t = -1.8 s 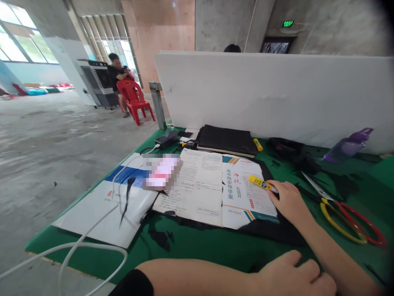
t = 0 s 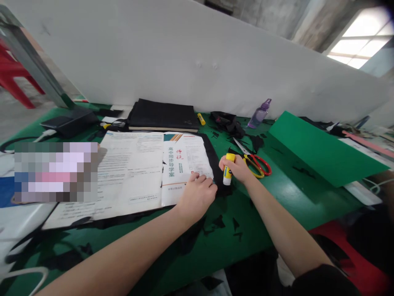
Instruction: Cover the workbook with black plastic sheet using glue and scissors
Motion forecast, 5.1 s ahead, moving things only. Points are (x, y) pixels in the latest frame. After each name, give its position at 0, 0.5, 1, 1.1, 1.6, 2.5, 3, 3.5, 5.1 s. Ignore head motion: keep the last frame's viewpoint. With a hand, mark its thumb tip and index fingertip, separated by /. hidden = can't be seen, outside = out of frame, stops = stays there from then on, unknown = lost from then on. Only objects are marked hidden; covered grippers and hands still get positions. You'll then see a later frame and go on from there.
yellow and white glue stick: (228, 169) (223, 178) (223, 179) (229, 179) (225, 179) (223, 180) (230, 174) (222, 180) (233, 148)
left hand: (213, 189)/(212, 193) (216, 192)/(217, 187) (219, 194)/(217, 192) (219, 194)/(218, 192) (218, 194)/(215, 193) (218, 194)/(215, 193) (218, 196)/(215, 193) (217, 195)/(214, 193) (216, 192)/(215, 193)
right hand: (221, 161)/(224, 170) (216, 177)/(220, 180) (218, 181)/(228, 180) (223, 177)/(230, 179) (222, 181)/(222, 182) (219, 182)/(221, 182) (223, 171)/(225, 175) (217, 183)/(219, 183) (233, 145)/(232, 142)

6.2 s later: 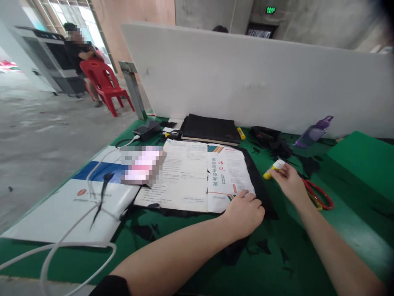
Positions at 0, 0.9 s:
scissors with red and yellow handles: (311, 189) (303, 177)
right hand: (272, 170)/(279, 163) (298, 175)/(298, 171)

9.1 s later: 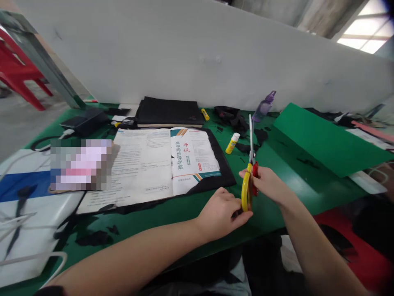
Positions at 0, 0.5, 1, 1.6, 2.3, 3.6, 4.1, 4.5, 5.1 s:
scissors with red and yellow handles: (251, 166) (236, 165) (233, 173) (245, 177) (244, 178) (237, 175) stops
left hand: (252, 215)/(247, 216) (251, 212)/(243, 214) (253, 227)/(241, 228) (211, 167)/(209, 173) (211, 176)/(211, 179) (212, 175)/(210, 180) (211, 175)/(209, 180) (202, 164)/(203, 168) (197, 160)/(198, 161)
right hand: (240, 176)/(245, 179) (239, 175)/(234, 169) (235, 185)/(233, 166) (255, 187)/(248, 171) (255, 187)/(245, 172) (248, 181)/(237, 168) stops

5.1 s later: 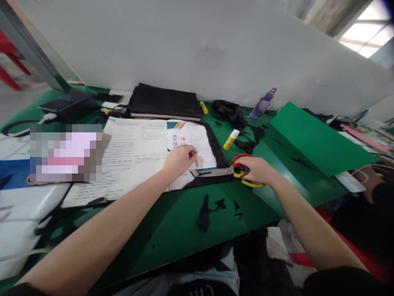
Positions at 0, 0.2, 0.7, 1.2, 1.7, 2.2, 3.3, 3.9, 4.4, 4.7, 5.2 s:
scissors with red and yellow handles: (234, 171) (234, 170) (234, 170) (234, 170) (240, 156) (239, 138) (229, 144) (225, 146) stops
small black plastic sliver: (193, 154) (193, 154) (193, 155) (193, 155) (191, 154) (191, 154) (191, 154) (198, 164) stops
left hand: (194, 155)/(196, 156) (195, 155)/(196, 156) (195, 155)/(195, 157) (195, 156)/(195, 158) (194, 154)/(195, 156) (194, 155)/(194, 156) (195, 155)/(194, 159) (194, 161)/(195, 163) (207, 191)/(209, 195) (195, 192)/(202, 189) (190, 160)/(190, 166)
right hand: (244, 174)/(235, 167) (243, 174)/(235, 167) (244, 172)/(236, 167) (245, 170)/(238, 168) (241, 164)/(240, 156) (240, 146)/(237, 140) (230, 147)/(233, 145) (226, 148)/(228, 146) stops

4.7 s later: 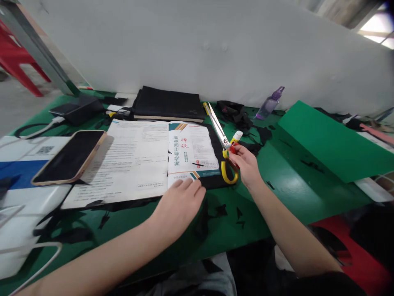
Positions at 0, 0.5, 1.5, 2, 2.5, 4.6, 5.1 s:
left hand: (194, 197)/(201, 194) (190, 163)/(191, 168) (182, 165)/(198, 161) (181, 167)/(183, 168) (183, 169)/(183, 172) (190, 194)/(194, 180) unknown
right hand: (229, 153)/(230, 151) (229, 153)/(230, 150) (229, 152)/(230, 150) (229, 153)/(230, 151) (228, 153)/(230, 151) (221, 169)/(228, 156) (230, 158)/(239, 151)

